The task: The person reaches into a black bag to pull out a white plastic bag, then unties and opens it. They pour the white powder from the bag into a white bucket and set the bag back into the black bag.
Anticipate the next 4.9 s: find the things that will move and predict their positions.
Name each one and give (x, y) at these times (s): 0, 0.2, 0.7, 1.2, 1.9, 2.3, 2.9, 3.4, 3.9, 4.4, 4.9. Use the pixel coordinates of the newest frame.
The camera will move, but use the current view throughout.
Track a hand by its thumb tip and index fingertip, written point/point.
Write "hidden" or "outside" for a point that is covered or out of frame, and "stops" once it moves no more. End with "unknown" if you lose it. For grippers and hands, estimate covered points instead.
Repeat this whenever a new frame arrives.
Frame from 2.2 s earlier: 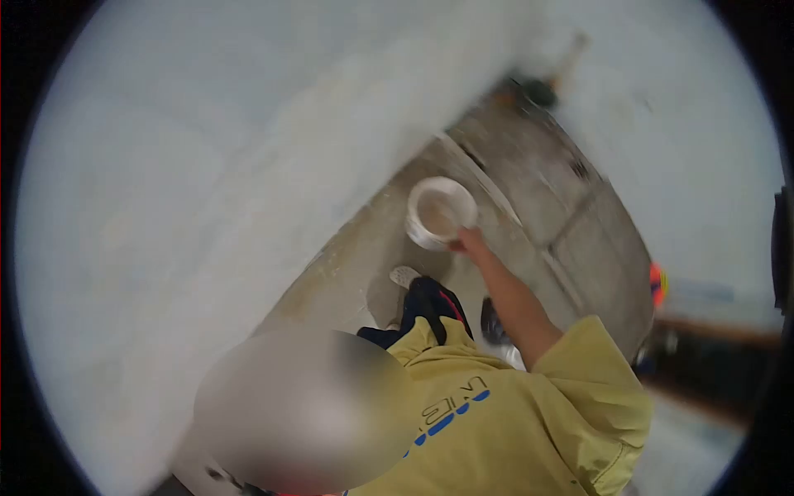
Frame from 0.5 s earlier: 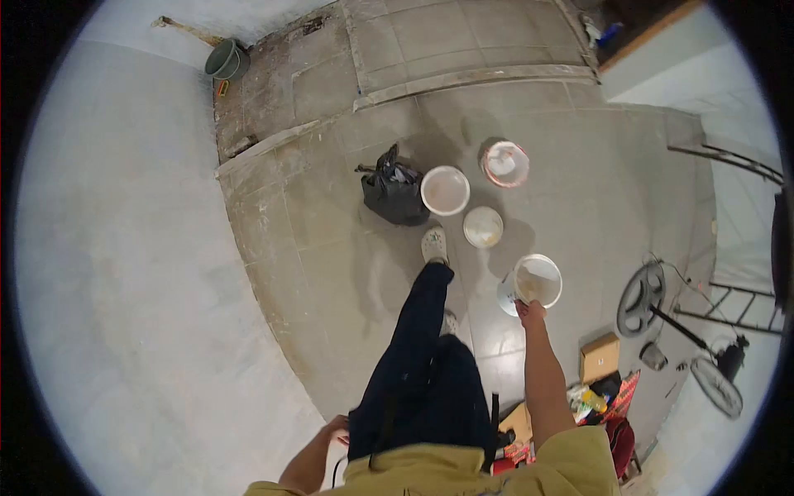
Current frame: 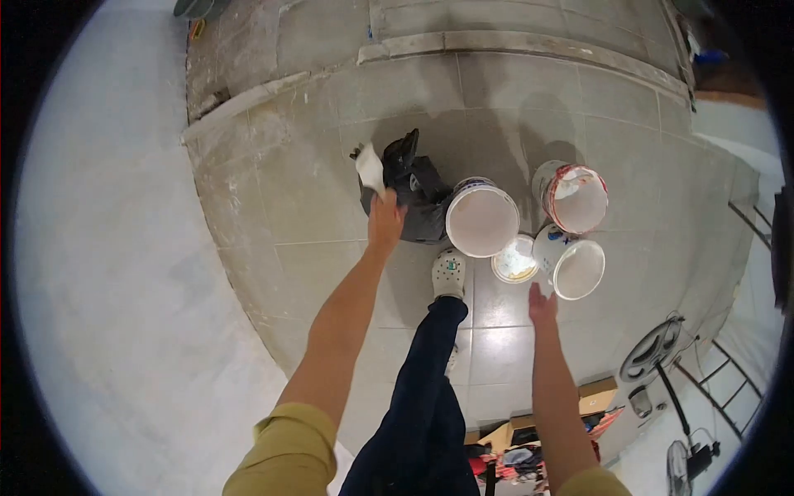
wooden-handled paintbrush: (372, 174) (394, 188) (354, 235) (348, 284) (368, 390) (363, 468) (386, 302) (329, 250) (317, 255) (331, 278) (343, 274)
black plastic bag: (412, 196) (408, 194) (386, 184) (397, 188) (403, 195) (403, 195) (403, 195) (408, 198) (405, 203) (399, 220) (400, 218)
knotted white plastic bag of powder: (406, 192) (406, 192) (406, 192) (406, 192) (406, 192) (406, 192) (406, 192) (406, 192) (387, 216) (399, 222) (399, 217)
left hand: (405, 208)/(396, 199) (410, 210)/(404, 201) (380, 241)/(373, 242) (371, 287)/(367, 291) (414, 407)/(389, 392) (388, 471)/(376, 469) (392, 296)/(386, 295) (368, 242)/(365, 234) (349, 268)/(348, 256) (363, 288)/(361, 277) (382, 289)/(377, 278)
right hand: (552, 287)/(540, 285) (522, 291)/(518, 290) (413, 254)/(410, 240) (393, 220)/(395, 213) (444, 429)/(446, 416) outside (434, 271)/(434, 263) (368, 244)/(366, 236) (380, 231)/(379, 226) (424, 236)/(426, 228) (408, 194)/(420, 185)

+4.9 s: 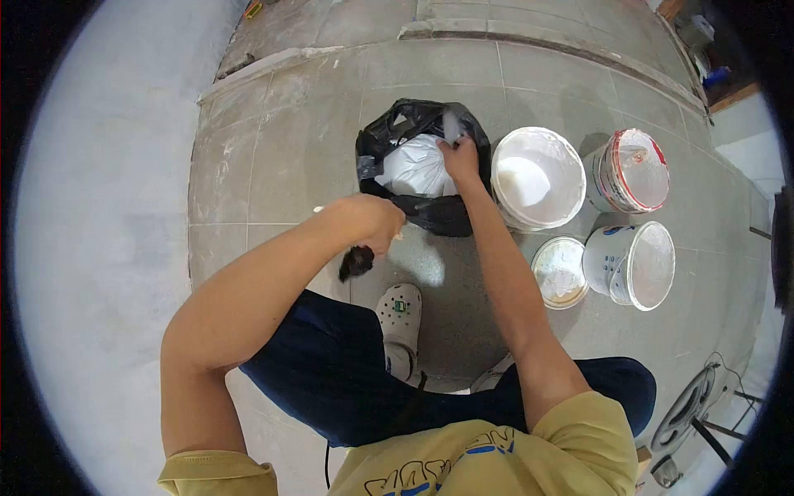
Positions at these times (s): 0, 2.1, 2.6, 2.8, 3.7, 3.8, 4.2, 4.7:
wooden-handled paintbrush: (321, 210) (316, 268) (317, 270) (315, 270) (464, 125) (496, 144) (550, 212) (557, 283)
black plastic bag: (419, 167) (399, 232) (399, 198) (400, 195) (434, 197) stops
knotted white plastic bag of powder: (419, 166) (423, 234) (424, 215) (422, 222) (428, 176) stops
left hand: (376, 250)/(372, 234) (355, 273)/(352, 264) (359, 263)/(356, 250) (353, 265)/(354, 250) (420, 67)/(432, 88) (484, 87)/(493, 103) (561, 189)/(560, 192) (531, 321)/(543, 315)
right hand: (435, 138)/(451, 136) (434, 208)/(432, 197) (438, 215)/(437, 207) (439, 220)/(439, 215) (450, 255)/(441, 229) (446, 285)/(431, 264) (502, 352)/(501, 343) (525, 338)/(531, 333)

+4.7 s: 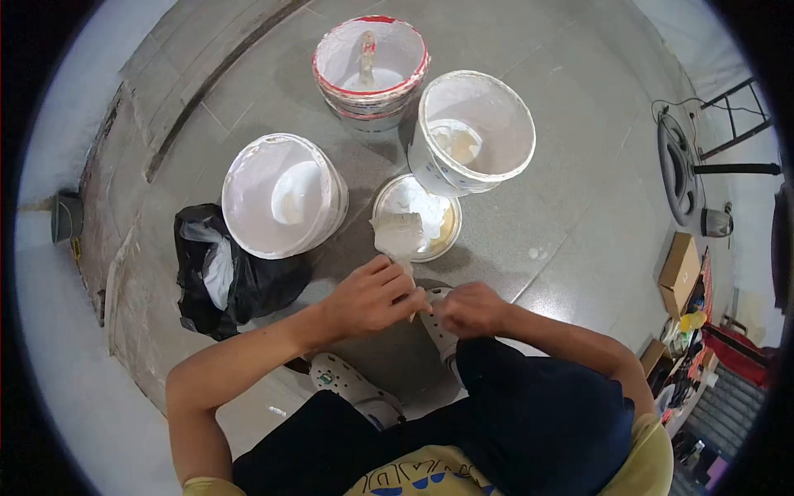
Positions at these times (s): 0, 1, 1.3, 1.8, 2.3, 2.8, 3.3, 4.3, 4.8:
black plastic bag: (236, 279) (214, 288) (210, 287) (213, 283) (211, 286) (219, 280) (215, 287) (222, 331) (230, 321)
knotted white plastic bag of powder: (216, 268) (216, 268) (216, 268) (216, 274) (216, 279) (220, 273) (214, 290) (211, 330) (227, 325)
left hand: (410, 310)/(414, 295) (197, 293)/(196, 283) (226, 260)/(210, 244) (274, 285)/(274, 278) (274, 290)/(275, 287) (290, 273)/(293, 266) (276, 293)/(277, 283) (213, 339)/(213, 334) (238, 315)/(240, 306)
right hand: (441, 314)/(439, 307) (350, 312)/(335, 300) (257, 319)/(235, 310) (297, 314)/(294, 307) (301, 311)/(298, 305) (305, 311)/(304, 305) (307, 303)/(298, 295) (302, 333)/(290, 324) (252, 312)/(259, 298)

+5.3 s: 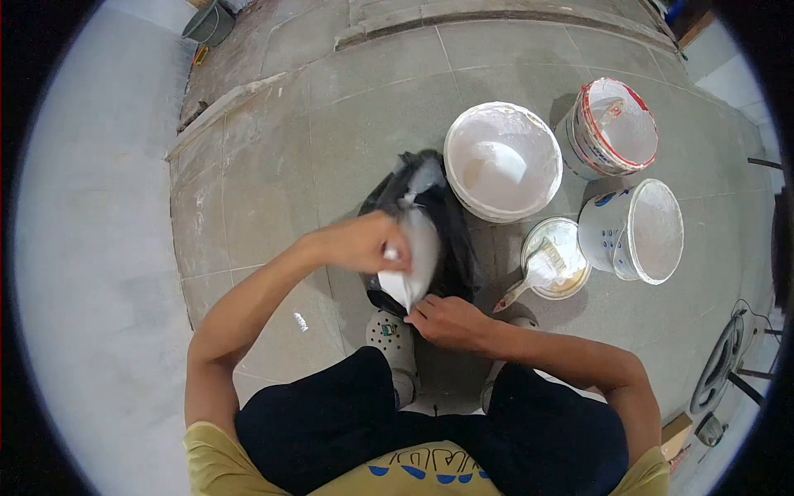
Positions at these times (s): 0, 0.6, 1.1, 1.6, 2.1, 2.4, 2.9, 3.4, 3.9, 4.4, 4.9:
black plastic bag: (428, 236) (423, 241) (433, 253) (425, 252) (414, 251) (414, 237) (420, 241) (421, 246) (414, 266) (425, 262) (437, 262)
knotted white plastic bag of powder: (411, 258) (432, 268) (436, 285) (430, 281) (418, 284) (425, 265) (429, 269) (419, 259) (420, 259) (450, 273) (458, 290)
left hand: (405, 261)/(411, 256) (413, 209)/(401, 197) (451, 245)/(440, 222) (427, 227)/(406, 226) (386, 245)/(385, 233) (401, 188)/(405, 191) (411, 193)/(418, 199) (414, 227)/(409, 211) (409, 286)/(401, 274) (437, 221)/(427, 218) (447, 219)/(449, 227)
right hand: (419, 320)/(421, 312) (465, 333)/(469, 331) (461, 335)/(465, 337) (464, 336)/(465, 333) (460, 329)/(470, 330) (470, 319)/(482, 323) (472, 317)/(483, 327) (449, 313)/(463, 322) (450, 281)/(466, 300) (493, 330)/(501, 330) (505, 339)/(510, 336)

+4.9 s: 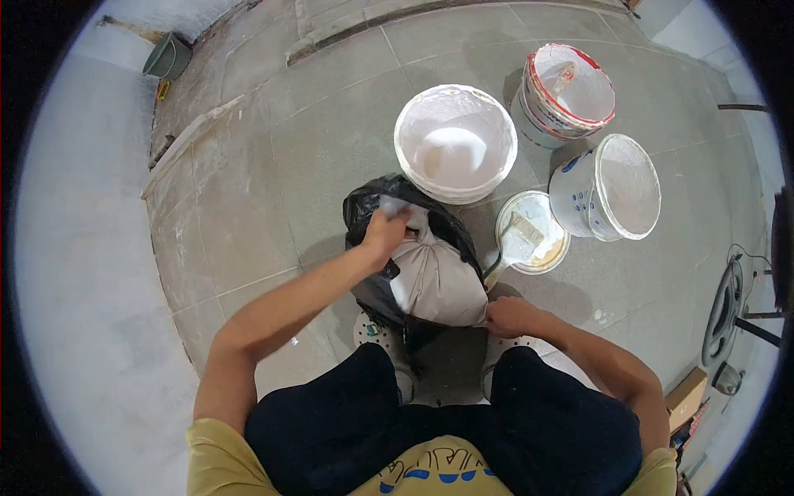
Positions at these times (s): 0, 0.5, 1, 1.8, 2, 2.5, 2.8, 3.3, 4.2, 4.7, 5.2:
black plastic bag: (409, 254) (402, 257) (372, 259) (362, 256) (369, 251) (363, 225) stops
knotted white plastic bag of powder: (434, 279) (412, 289) (421, 291) (423, 282) (421, 279) (379, 281) (379, 282) (393, 269) (388, 264) (383, 262) (375, 276)
left hand: (411, 209)/(415, 217) (357, 255)/(368, 247) (370, 304)/(374, 297) (390, 278)/(384, 275) (383, 278)/(389, 277) (336, 287)/(345, 289) (345, 296)/(348, 300) (356, 311)/(361, 321) (360, 293)/(365, 303) (359, 278)/(362, 279) (379, 302)/(391, 307)
right hand: (491, 321)/(497, 318) (480, 301)/(486, 298) (408, 268)/(353, 242) (363, 231)/(372, 221) (328, 222)/(330, 214) (364, 283)/(343, 261) (360, 291)/(347, 283) (371, 303)/(362, 298) (374, 292)/(363, 280) (370, 276)/(360, 261) (378, 286)/(373, 277)

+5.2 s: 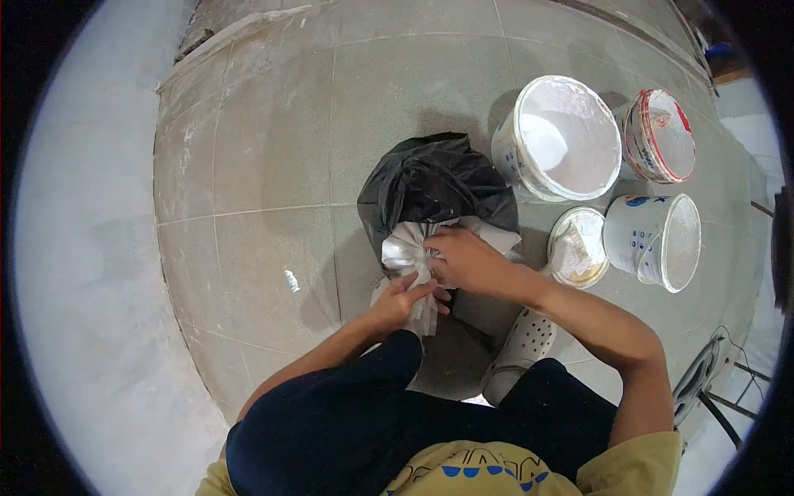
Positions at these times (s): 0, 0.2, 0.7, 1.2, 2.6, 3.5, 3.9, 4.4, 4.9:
black plastic bag: (434, 192) (434, 192) (434, 192) (434, 192) (419, 164) (416, 183) (423, 187) (373, 191) (406, 230)
knotted white plastic bag of powder: (434, 246) (442, 242) (435, 240) (432, 239) (426, 211) (451, 211) (447, 199) (441, 185) (460, 195)
left hand: (433, 277)/(442, 285) (429, 272)/(440, 284) (430, 287)/(423, 290) (421, 256)/(431, 272) (357, 198)/(351, 181) (453, 296)/(455, 275) (460, 292)/(461, 268) (430, 264)/(427, 225) (452, 322)/(445, 310)
right hand: (436, 259)/(429, 245) (432, 269)/(424, 254) (433, 285)/(433, 256) (438, 271)/(422, 247) (474, 208)/(472, 191) (523, 245)/(527, 232) (499, 237)/(505, 238) (432, 232)/(456, 254) (500, 208)/(521, 233)

